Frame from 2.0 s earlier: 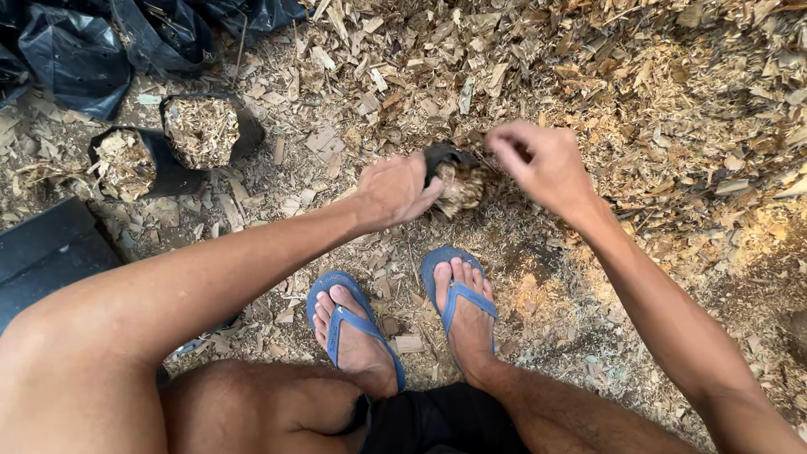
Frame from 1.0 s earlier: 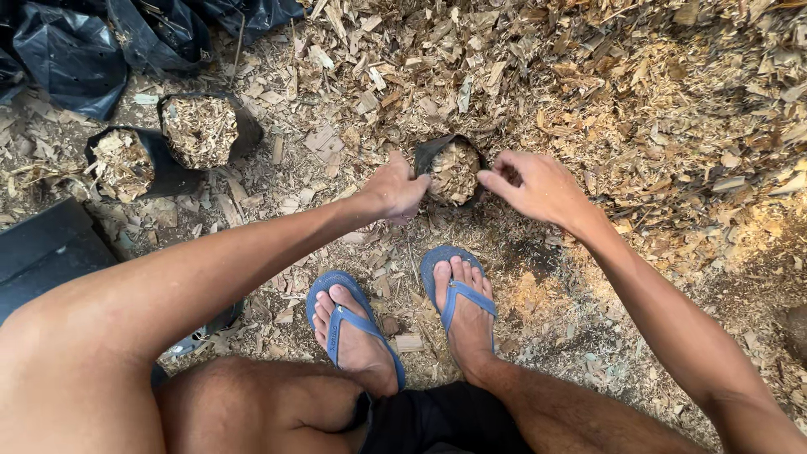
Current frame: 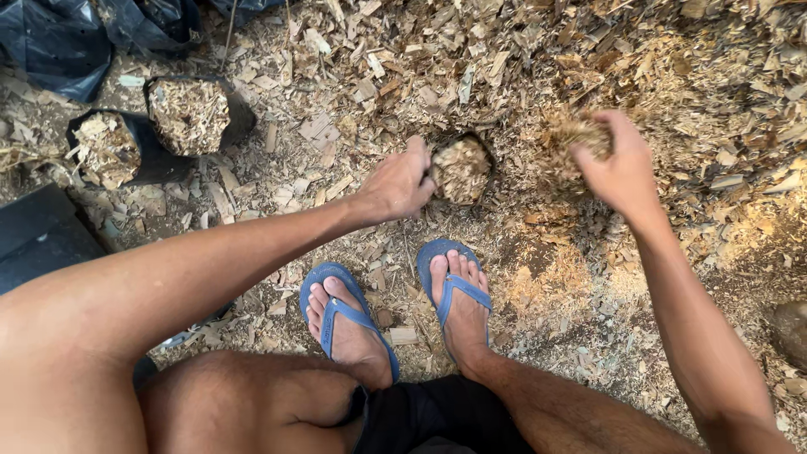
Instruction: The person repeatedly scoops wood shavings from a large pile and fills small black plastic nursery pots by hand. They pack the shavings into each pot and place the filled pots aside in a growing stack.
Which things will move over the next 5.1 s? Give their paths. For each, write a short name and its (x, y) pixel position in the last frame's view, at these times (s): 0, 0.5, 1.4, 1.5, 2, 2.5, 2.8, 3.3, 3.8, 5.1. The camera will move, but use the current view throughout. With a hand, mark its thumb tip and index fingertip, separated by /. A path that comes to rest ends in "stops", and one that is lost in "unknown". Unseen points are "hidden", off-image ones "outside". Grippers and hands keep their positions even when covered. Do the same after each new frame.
black plastic nursery bag: (460, 169) (456, 165) (458, 169) (455, 161) (436, 140) (436, 147) (447, 140) (454, 159) (448, 169) (448, 179)
left hand: (423, 175)/(420, 167) (427, 166)/(419, 148) (433, 157)/(410, 187) (430, 157)/(407, 189) (403, 100)/(364, 112) (410, 151)/(391, 160) (418, 160)/(415, 171) (427, 168)/(414, 172) (418, 170)/(404, 175) (416, 187)/(400, 185)
right hand: (578, 147)/(585, 123) (475, 170)/(472, 141) (482, 169)/(500, 136) (477, 164)/(482, 142) (470, 117)/(475, 73) (457, 125)/(468, 116) (470, 122)/(480, 121) (479, 157)/(490, 155) (478, 163)/(494, 169) (510, 163)/(508, 168)

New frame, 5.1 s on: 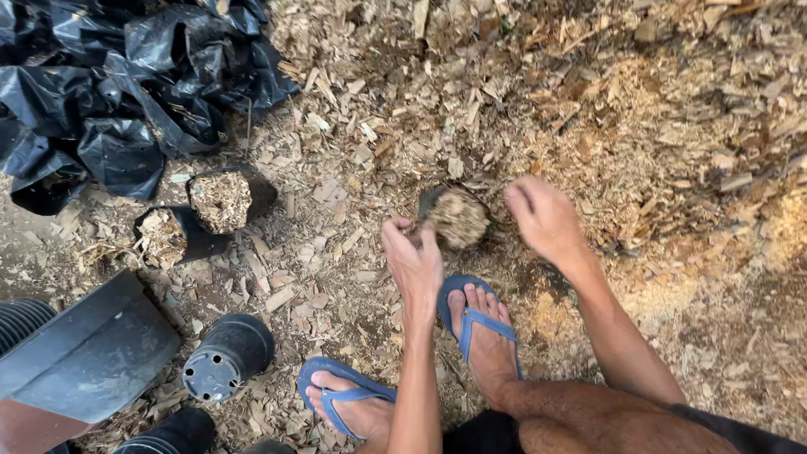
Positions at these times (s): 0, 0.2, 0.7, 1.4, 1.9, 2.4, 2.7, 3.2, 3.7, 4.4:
left hand: (425, 229)/(410, 229) (443, 231)/(422, 216) (437, 233)/(428, 233) (445, 230)/(425, 228) (439, 232)/(433, 236) (428, 228)/(423, 232) (421, 230)/(411, 235) (432, 229)/(427, 240) (426, 231)/(420, 241) (425, 235)/(424, 238)
right hand: (511, 194)/(511, 198) (535, 197)/(543, 159) (556, 179)/(553, 162) (486, 221)/(483, 199) (493, 204)/(501, 204) (490, 209)/(499, 214) (490, 215)/(495, 215) (485, 203)/(485, 202) (476, 208)/(487, 206) (488, 215)/(496, 207)

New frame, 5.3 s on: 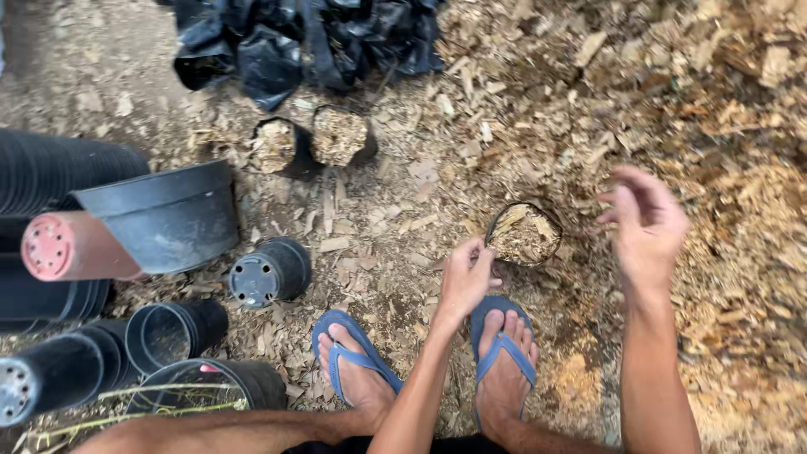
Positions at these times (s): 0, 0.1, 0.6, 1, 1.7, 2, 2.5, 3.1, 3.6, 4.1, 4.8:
black plastic nursery bag: (523, 233) (497, 222) (297, 218) (283, 209) stops
small black nursery bag of shavings: (281, 146) (281, 146) (281, 146) (281, 146) (286, 145) (268, 126) (288, 141) (278, 141) stops
left hand: (486, 249)/(491, 258) (461, 245)/(472, 249) (313, 241)/(321, 243) (278, 233)/(273, 242) (267, 156)/(263, 169) (232, 137)/(244, 126) (258, 149)/(266, 154) (283, 225)/(247, 223) (323, 235)/(289, 233) (329, 241)/(306, 243) (393, 59)/(384, 37)
right hand: (616, 190)/(616, 173) (629, 196)/(637, 179) (659, 226)/(658, 226) (663, 236)/(660, 230) (678, 240)/(675, 241) (683, 244)/(678, 242) (687, 244)/(682, 245) (669, 248)/(665, 244) (595, 294)/(670, 278) (600, 251)/(626, 224) (665, 284)/(674, 272)

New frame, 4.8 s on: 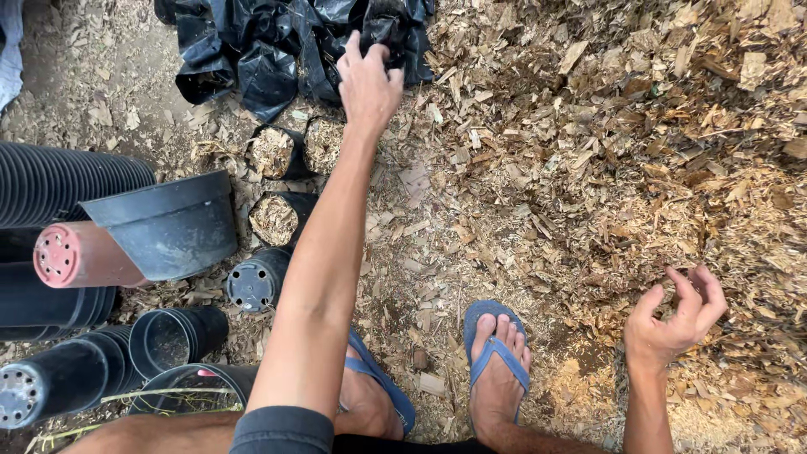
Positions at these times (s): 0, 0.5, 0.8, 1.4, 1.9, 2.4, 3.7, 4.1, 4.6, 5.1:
black plastic nursery bag: (382, 32) (351, 0) outside (551, 237) (535, 238) (536, 234) (549, 255) (557, 244) (526, 254) (481, 235)
left hand: (387, 71)/(378, 50) (355, 41)/(347, 11) outside (520, 245)/(526, 216) (539, 262)/(547, 244) (538, 254)/(542, 237) (522, 260)/(521, 233) (521, 248)/(521, 233) (498, 263)/(516, 244) (447, 240)/(463, 206)
right hand: (662, 288)/(669, 275) (675, 294)/(687, 281) (671, 298)/(679, 286) (533, 257)/(523, 236) (544, 265)/(534, 251) (544, 254)/(535, 244) (534, 281)/(527, 271) (541, 262)/(531, 257) (596, 240)/(601, 221) (681, 222)/(668, 200)

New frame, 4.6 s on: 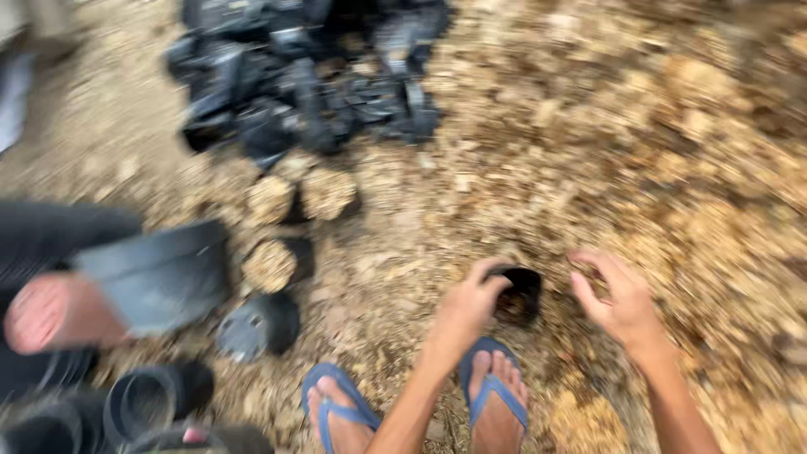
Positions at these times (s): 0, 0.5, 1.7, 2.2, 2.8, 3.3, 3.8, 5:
black plastic nursery bag: (514, 294) (469, 277) (544, 294) (538, 293) (535, 277) (532, 274) (524, 282) (518, 278)
left hand: (488, 303)/(504, 284) (438, 282)/(452, 249) (517, 295)/(532, 258) (519, 294)/(531, 254) (532, 288)/(545, 241) (510, 298)/(523, 256) (495, 296)/(515, 254) (499, 287)/(512, 248)
right hand: (579, 279)/(581, 260) (653, 259)/(639, 239) (605, 263)/(622, 216) (616, 269)/(641, 236) (596, 268)/(602, 254) (523, 304)/(515, 290) (541, 295)/(529, 277) (540, 297)/(532, 284)

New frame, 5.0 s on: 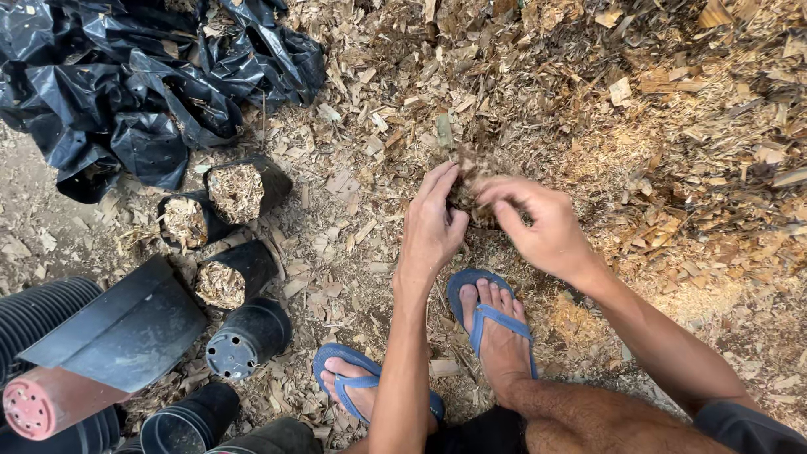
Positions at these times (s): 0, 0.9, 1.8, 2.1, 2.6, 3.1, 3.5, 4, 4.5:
black plastic nursery bag: (469, 195) (468, 207) (471, 216) (453, 218) (453, 206) (448, 216) (464, 219) (464, 219) (467, 230)
left hand: (453, 212)/(453, 166) (456, 229)/(441, 231) (450, 235)/(428, 205) (430, 220)/(415, 196) (454, 254)/(422, 208) (427, 223)/(415, 192) (438, 234)/(424, 229) (450, 250)/(439, 251) (457, 246)/(433, 241)
right hand: (496, 207)/(483, 197) (484, 202)/(513, 202) (494, 240)/(469, 229) (472, 232)/(465, 219) (456, 251)/(449, 245) (459, 251)/(436, 227) (461, 224)/(458, 213) (462, 249)/(456, 248) (479, 226)/(483, 203)

